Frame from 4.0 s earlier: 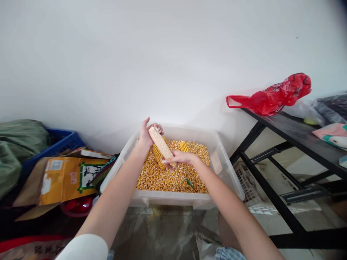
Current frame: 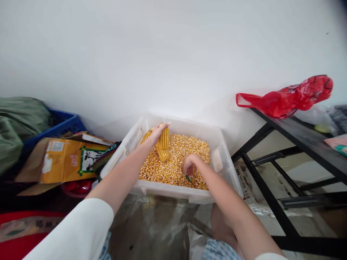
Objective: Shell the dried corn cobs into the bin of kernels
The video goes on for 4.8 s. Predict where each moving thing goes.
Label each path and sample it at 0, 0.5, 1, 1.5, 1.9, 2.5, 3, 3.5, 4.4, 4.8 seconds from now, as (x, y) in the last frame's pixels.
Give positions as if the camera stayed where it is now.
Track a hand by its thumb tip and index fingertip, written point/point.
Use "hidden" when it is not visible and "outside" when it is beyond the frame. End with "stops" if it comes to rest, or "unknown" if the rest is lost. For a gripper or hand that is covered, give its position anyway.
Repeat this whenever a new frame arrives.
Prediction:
green-handled screwdriver: (188, 177) (186, 171) (179, 133) (179, 130) (179, 133) (179, 137) (178, 137) stops
right hand: (185, 177)/(189, 177) (183, 171)/(186, 171) (179, 133)/(182, 133) (181, 131)/(178, 131) (179, 133)/(176, 133) (176, 137)/(177, 138) (175, 138)/(176, 138) stops

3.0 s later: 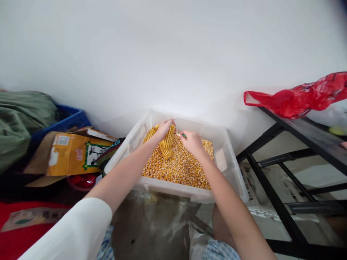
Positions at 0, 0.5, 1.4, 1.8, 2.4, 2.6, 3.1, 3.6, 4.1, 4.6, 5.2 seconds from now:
yellow dried corn cob: (170, 136) (170, 136) (170, 136) (170, 136) (170, 136) (170, 136) (171, 138) (174, 139) (176, 140) (176, 141) (171, 139)
green-handled screwdriver: (182, 134) (181, 135) (180, 136) (180, 136) (178, 138) (177, 138) (180, 139) (185, 139) (188, 140) (183, 147) (184, 137)
left hand: (175, 118)/(176, 126) (173, 118)/(176, 126) (173, 118)/(176, 126) (172, 118)/(176, 125) (172, 118)/(175, 127) (173, 119)/(176, 127) (175, 121)/(178, 129) (179, 124)/(182, 133) (183, 128)/(185, 137) (182, 127)/(184, 137) (175, 122)/(181, 130)
right hand: (179, 135)/(180, 136) (179, 136)/(179, 135) (179, 135)/(181, 139) (178, 136)/(179, 137) (176, 137)/(177, 139) (176, 139)/(176, 139) (178, 139)/(179, 142) (183, 140)/(185, 146) (185, 142)/(190, 147) (181, 150)/(187, 154) (181, 137)/(182, 143)

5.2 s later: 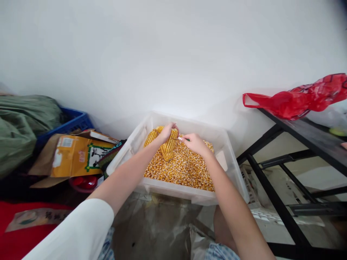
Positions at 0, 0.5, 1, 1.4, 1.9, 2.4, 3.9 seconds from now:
yellow dried corn cob: (171, 140) (174, 142) (177, 143) (178, 145) (172, 142) stops
green-handled screwdriver: (184, 139) (183, 141) (187, 143) (185, 148) (184, 140) stops
left hand: (175, 124)/(181, 132) (179, 125)/(183, 135) (183, 130)/(185, 138) (184, 132)/(185, 140) (174, 124)/(183, 132) (175, 124)/(183, 133) (171, 123)/(180, 129)
right hand: (181, 138)/(182, 144) (181, 141)/(183, 147) (184, 145)/(191, 149) (182, 151)/(188, 155) (181, 140)/(181, 146) stops

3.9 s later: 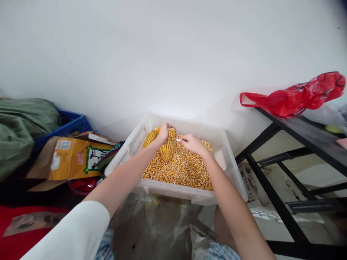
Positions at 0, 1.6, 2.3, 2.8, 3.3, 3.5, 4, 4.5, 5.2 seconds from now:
left hand: (169, 123)/(178, 129) (181, 136)/(177, 142) (167, 123)/(175, 128) unknown
right hand: (179, 140)/(182, 146) (175, 149)/(179, 153) (178, 141)/(177, 143) (175, 140)/(176, 147) stops

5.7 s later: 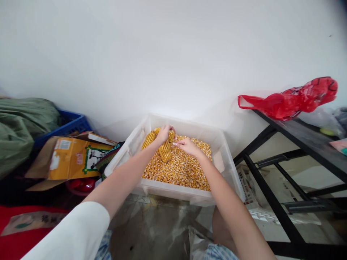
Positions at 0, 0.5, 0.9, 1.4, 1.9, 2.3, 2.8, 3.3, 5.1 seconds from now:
green-handled screwdriver: (179, 144) (177, 136) (179, 135) (177, 137) (174, 137) (179, 136) (182, 135) (179, 136) (191, 133)
left hand: (171, 127)/(175, 133) (165, 124)/(171, 128) (168, 124)/(172, 130) (171, 126)/(175, 132) (174, 126)/(177, 133) (173, 126)/(178, 133) (177, 129)/(179, 133) (174, 128)/(178, 133) (185, 133)/(183, 142)
right hand: (174, 145)/(174, 149) (179, 133)/(175, 137) (178, 132)/(175, 136) (175, 135)/(174, 139) (173, 136)/(172, 138) (178, 134)/(176, 138) (183, 132)/(179, 139) (179, 132)/(177, 137) (196, 126)/(192, 132)

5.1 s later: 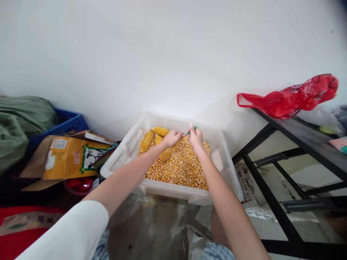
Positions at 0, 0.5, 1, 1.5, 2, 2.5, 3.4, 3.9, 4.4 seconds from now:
green-handled screwdriver: (189, 131) (186, 129) (189, 130) (190, 131) (191, 130) (191, 130) (185, 132) (188, 133) (180, 132)
left hand: (184, 132)/(182, 141) (178, 127)/(181, 137) (177, 129)/(179, 134) (180, 132)/(179, 135) (179, 131)/(180, 135) (180, 131)/(180, 135) (179, 130)/(180, 138) (184, 133)/(181, 142) (172, 124)/(176, 132)
right hand: (194, 125)/(190, 131) (190, 125)/(186, 129) (194, 125)/(190, 130) (196, 124)/(192, 130) (197, 125)/(193, 130) (198, 124)/(193, 129) (186, 126)/(184, 132) (190, 126)/(188, 133) (181, 129)/(178, 133)

